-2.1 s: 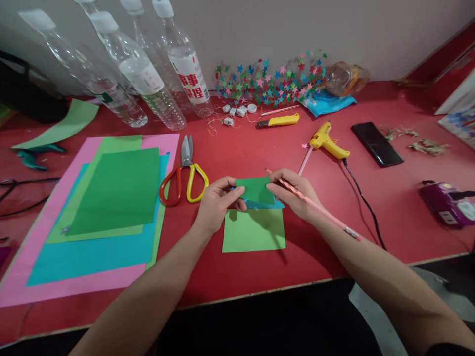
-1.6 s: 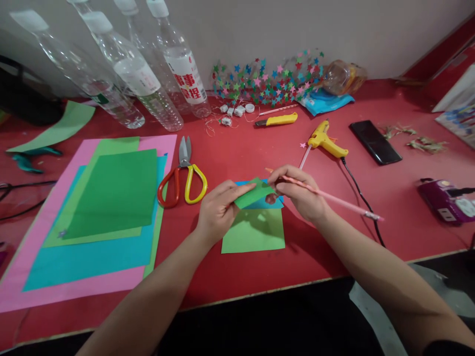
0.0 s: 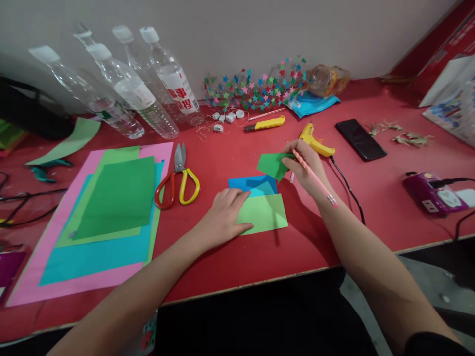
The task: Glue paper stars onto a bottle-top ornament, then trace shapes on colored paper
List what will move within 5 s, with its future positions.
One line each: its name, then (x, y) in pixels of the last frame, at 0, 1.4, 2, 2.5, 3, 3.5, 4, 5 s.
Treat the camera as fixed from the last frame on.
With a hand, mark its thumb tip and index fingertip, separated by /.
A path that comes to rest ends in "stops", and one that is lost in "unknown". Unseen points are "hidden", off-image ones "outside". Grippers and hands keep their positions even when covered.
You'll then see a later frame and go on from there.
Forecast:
pink pencil: (311, 173) (318, 172) (349, 163) (293, 176) (334, 163) (351, 160) (353, 160) (281, 191)
small dark green paper piece: (272, 165) (280, 157) (296, 145) (266, 164) (292, 148) (306, 139) (308, 140) (259, 184)
light green paper rectangle: (262, 214) (247, 188) (231, 163) (255, 163) (286, 144) (301, 133) (304, 133) (255, 191)
dark blue paper piece: (248, 185) (223, 201) (201, 184) (239, 187) (258, 162) (270, 151) (272, 150) (243, 213)
small turquoise paper piece: (262, 190) (262, 190) (262, 190) (262, 190) (248, 199) (261, 231) (284, 286) (232, 198)
left hand: (252, 223)/(252, 194) (241, 185)/(242, 181) (231, 167)/(235, 159) (256, 172)/(260, 158) (248, 209)/(242, 192) (236, 170)/(237, 170) (275, 229)/(274, 226) (230, 188)/(239, 175)
right hand: (286, 160)/(287, 155) (295, 153)/(294, 148) (309, 143)/(311, 137) (269, 167)/(282, 152) (297, 149)/(312, 139) (312, 141)/(324, 134) (315, 138)/(326, 132) (262, 186)/(267, 170)

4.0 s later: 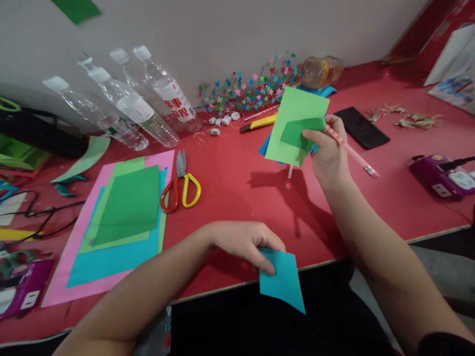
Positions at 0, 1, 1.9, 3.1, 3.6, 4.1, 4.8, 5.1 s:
pink pencil: (349, 149) (278, 187) (264, 189) (288, 176) (285, 203) (302, 180) (291, 168) (283, 164)
small dark green paper piece: (301, 133) (257, 182) (258, 181) (250, 187) (248, 178) (250, 181) (256, 187) (250, 185)
light green paper rectangle: (297, 127) (255, 190) (267, 201) stops
dark blue paper piece: (265, 147) (243, 211) (257, 226) (272, 222) stops
small turquoise paper piece: (282, 279) (232, 198) (240, 203) (230, 200) stops
left hand: (273, 224)/(272, 221) (229, 187)/(237, 175) (248, 203)/(244, 183) (253, 206)/(258, 196) (247, 179)/(236, 174) (247, 181)/(237, 176) (258, 211)/(263, 198) (257, 210)/(260, 202)
right hand: (307, 130)/(319, 124) (260, 183)/(263, 167) (268, 180)/(263, 170) (252, 172)/(249, 176) (253, 178)/(250, 183) (259, 166)/(254, 173) (255, 177)/(257, 174) (255, 177)/(259, 178)

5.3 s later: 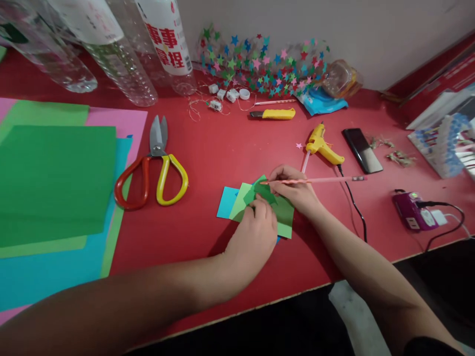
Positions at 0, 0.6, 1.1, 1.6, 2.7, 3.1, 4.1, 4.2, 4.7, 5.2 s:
pink pencil: (310, 181) (302, 210) (316, 207) (316, 201) (318, 201) (317, 194) (315, 202) (314, 217) (290, 219) (306, 214)
small dark green paper piece: (260, 192) (258, 194) (261, 199) (261, 200) (259, 199) (259, 199) (266, 201) (265, 202) (264, 194) (266, 194)
light green paper rectangle: (261, 210) (261, 210) (260, 208) (261, 209) (261, 209) (261, 209) (261, 209) (261, 209) (254, 197) (258, 198)
dark blue paper piece: (278, 238) (278, 238) (278, 238) (278, 238) (278, 238) (278, 238) (278, 238) (278, 238) (272, 218) (279, 216)
small turquoise paper piece: (227, 203) (227, 203) (227, 203) (227, 203) (227, 203) (227, 203) (227, 203) (227, 203) (232, 187) (230, 192)
left hand: (262, 220)/(266, 204) (263, 222)/(268, 201) (266, 228)/(270, 210) (266, 227)/(268, 208) (268, 226)/(268, 209) (267, 226)/(268, 208) (253, 223)/(262, 211) (255, 225)/(262, 211) (255, 219)/(257, 202) (251, 213)/(260, 200)
right hand: (269, 182)/(272, 183) (276, 178)/(270, 180) (276, 181)/(265, 184) (273, 198)/(275, 196) (274, 199)/(277, 198) (275, 198)/(278, 200) (274, 193)/(271, 192) (274, 199)/(269, 197) (270, 225)/(265, 198) (277, 198)/(271, 190)

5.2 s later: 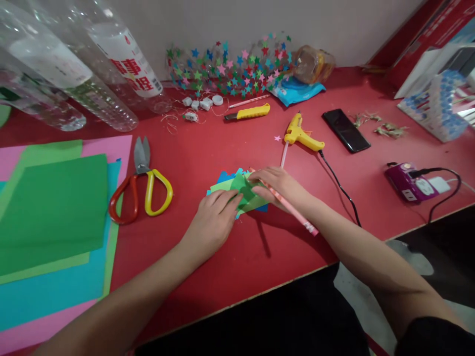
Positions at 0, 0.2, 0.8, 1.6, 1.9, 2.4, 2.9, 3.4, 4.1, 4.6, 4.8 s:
pink pencil: (284, 203) (295, 164) (282, 174) (283, 170) (283, 170) (284, 171) (289, 169) (282, 174) (290, 175) (289, 177) (287, 179)
right hand: (252, 191)/(249, 186) (253, 172)/(250, 178) (247, 179)/(251, 181) (248, 181)/(251, 182) (248, 179)/(252, 181) (248, 175)/(253, 177) (254, 179)/(257, 180) (246, 180)/(250, 183) (254, 179)/(257, 180) (251, 181)/(256, 183) (248, 184)/(254, 186)

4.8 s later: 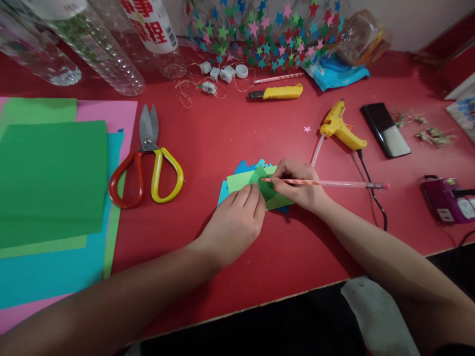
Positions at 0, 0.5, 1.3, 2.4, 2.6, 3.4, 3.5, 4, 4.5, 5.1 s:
pink pencil: (322, 183) (327, 169) (322, 188) (316, 177) (316, 177) (323, 175) (320, 178) (319, 181) (324, 182) (320, 186)
right hand: (273, 181)/(280, 185) (280, 163)/(283, 170) (274, 182)/(273, 179) (270, 179)/(274, 181) (270, 177)/(274, 179) (276, 183)/(278, 185) (274, 184)/(275, 185) (272, 182)/(275, 184) (276, 180)/(279, 182) (272, 189)/(278, 193)

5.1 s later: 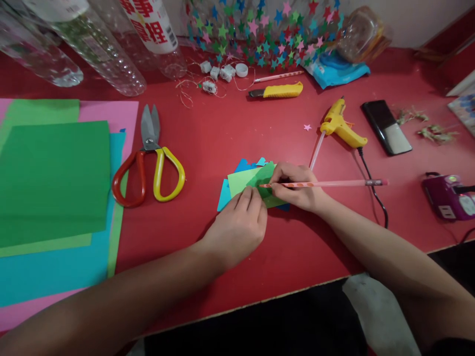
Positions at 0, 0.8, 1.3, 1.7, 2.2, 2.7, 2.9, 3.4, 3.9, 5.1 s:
pink pencil: (321, 184) (327, 171) (325, 171) (326, 173) (334, 170) (321, 177) (325, 177) (331, 178) (328, 180) (319, 179)
small dark green paper piece: (263, 181) (258, 176) (258, 175) (258, 175) (258, 175) (258, 175) (258, 175) (258, 175) (258, 175) (264, 170)
small turquoise paper piece: (224, 193) (224, 193) (224, 193) (224, 193) (224, 193) (224, 193) (224, 193) (224, 193) (224, 193) (229, 183)
left hand: (257, 211)/(262, 197) (254, 209)/(262, 193) (254, 209)/(261, 194) (254, 210)/(262, 193) (255, 210)/(262, 194) (255, 209)/(262, 193) (254, 209)/(261, 193) (255, 209)/(262, 194) (255, 209)/(262, 195) (248, 197)/(256, 190)
right hand: (273, 187)/(278, 191) (279, 178)/(281, 178) (278, 176)/(281, 178) (278, 173)/(282, 175) (284, 178)/(287, 180) (272, 179)/(277, 182) (276, 177)/(280, 179) (281, 177)/(284, 180) (277, 182)/(283, 185) (272, 184)/(277, 186)

